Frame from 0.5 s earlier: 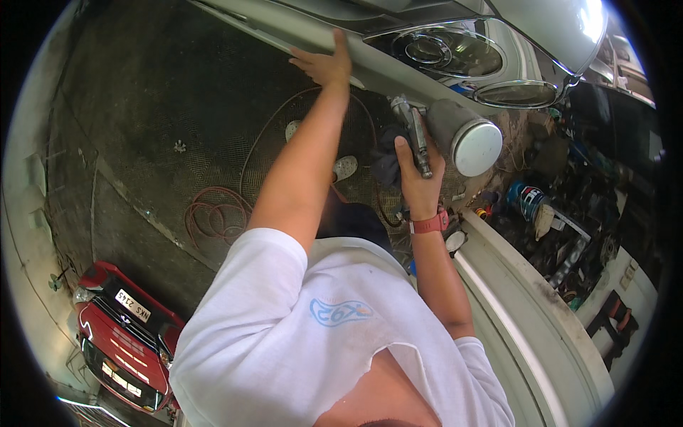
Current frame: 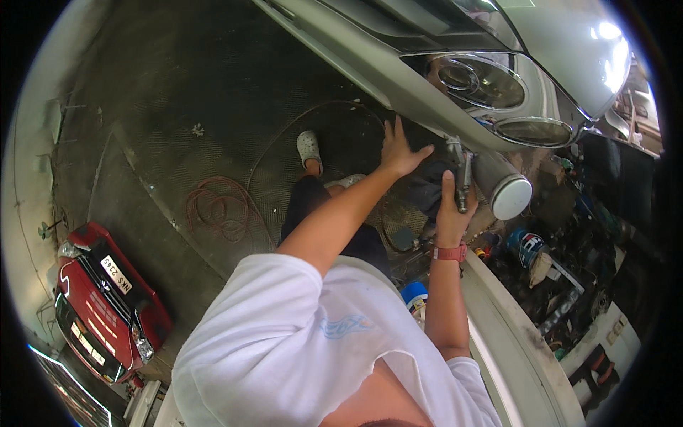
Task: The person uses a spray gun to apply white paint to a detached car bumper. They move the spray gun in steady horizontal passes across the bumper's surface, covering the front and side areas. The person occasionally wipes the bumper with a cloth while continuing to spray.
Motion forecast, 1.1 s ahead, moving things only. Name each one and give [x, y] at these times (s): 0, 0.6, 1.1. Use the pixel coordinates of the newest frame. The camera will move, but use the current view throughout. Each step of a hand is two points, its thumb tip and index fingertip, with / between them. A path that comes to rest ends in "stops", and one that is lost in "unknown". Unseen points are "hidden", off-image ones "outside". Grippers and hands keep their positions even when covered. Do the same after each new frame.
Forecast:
spray gun with white-lidded cup: [478, 179] [362, 190] [272, 176]
dark gray cloth: [429, 186] [337, 202] [250, 241]
red air hose: [275, 140] [236, 154] [244, 159]
left hand: [429, 152]/[392, 117] [335, 192]/[335, 186] [256, 247]/[246, 235]
right hand: [447, 172]/[452, 167] [348, 210]/[349, 179] [276, 188]/[276, 185]

